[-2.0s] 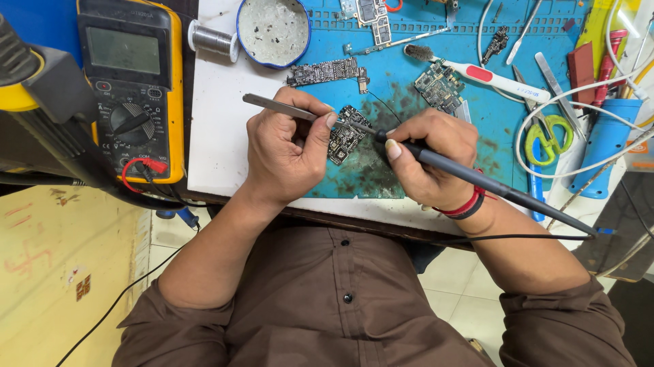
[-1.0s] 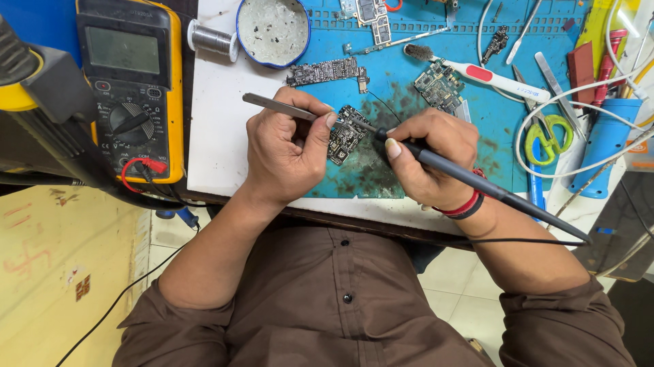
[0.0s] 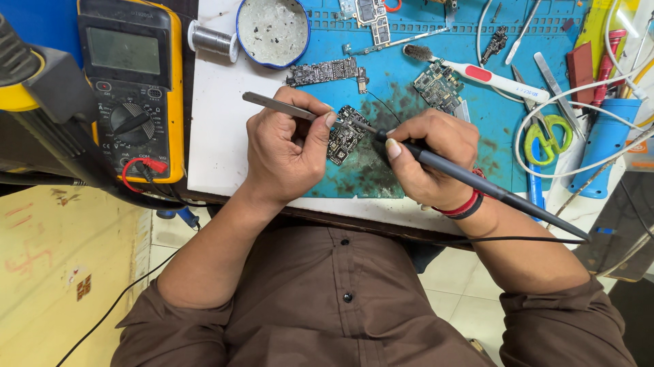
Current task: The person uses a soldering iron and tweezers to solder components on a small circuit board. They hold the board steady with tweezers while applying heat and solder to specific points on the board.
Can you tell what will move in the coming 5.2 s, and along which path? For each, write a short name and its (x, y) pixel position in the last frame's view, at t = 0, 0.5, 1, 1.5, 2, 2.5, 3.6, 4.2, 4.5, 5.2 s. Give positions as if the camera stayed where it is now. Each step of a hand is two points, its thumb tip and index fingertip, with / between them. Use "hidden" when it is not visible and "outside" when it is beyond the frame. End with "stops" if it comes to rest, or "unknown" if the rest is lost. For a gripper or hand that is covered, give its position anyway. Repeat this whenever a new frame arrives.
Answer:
black soldering iron: (463, 174) (464, 177) (463, 176) (437, 166) (376, 151) (447, 161) (459, 188) stops
metal tweezers: (293, 110) (293, 111) (294, 111) (289, 109) (241, 153) (294, 133) (299, 142) stops
left hand: (330, 112)/(323, 113) (330, 112)/(323, 113) (331, 112)/(324, 114) (327, 111)/(319, 111) (281, 143)/(266, 136) (331, 131)/(322, 124) (335, 136)/(328, 131) stops
right hand: (392, 141)/(399, 137) (392, 142)/(399, 139) (392, 141)/(398, 138) (392, 129)/(393, 109) (353, 142)/(357, 106) (413, 127)/(418, 103) (404, 153)/(408, 155) stops

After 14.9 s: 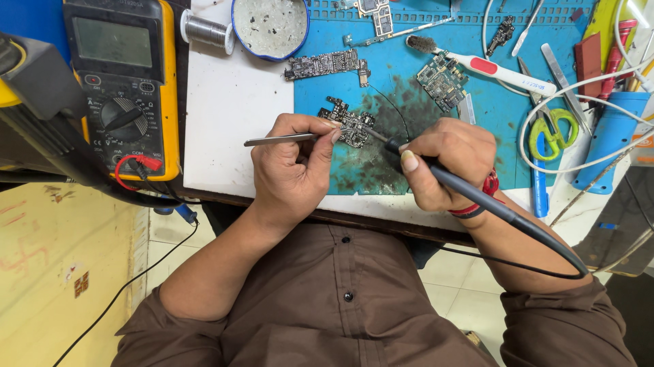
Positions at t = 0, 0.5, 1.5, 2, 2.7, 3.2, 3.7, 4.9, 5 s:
black soldering iron: (464, 187) (464, 187) (463, 189) (462, 189) (459, 187) (458, 187) (457, 187) (462, 186) (478, 182)
right hand: (408, 150)/(414, 153) (407, 150)/(413, 153) (408, 152)/(410, 153) (408, 152)/(410, 154) (405, 151)/(409, 152) (406, 152)/(408, 154) (404, 151)/(406, 153) (407, 151)/(411, 153) (416, 140)/(422, 142)

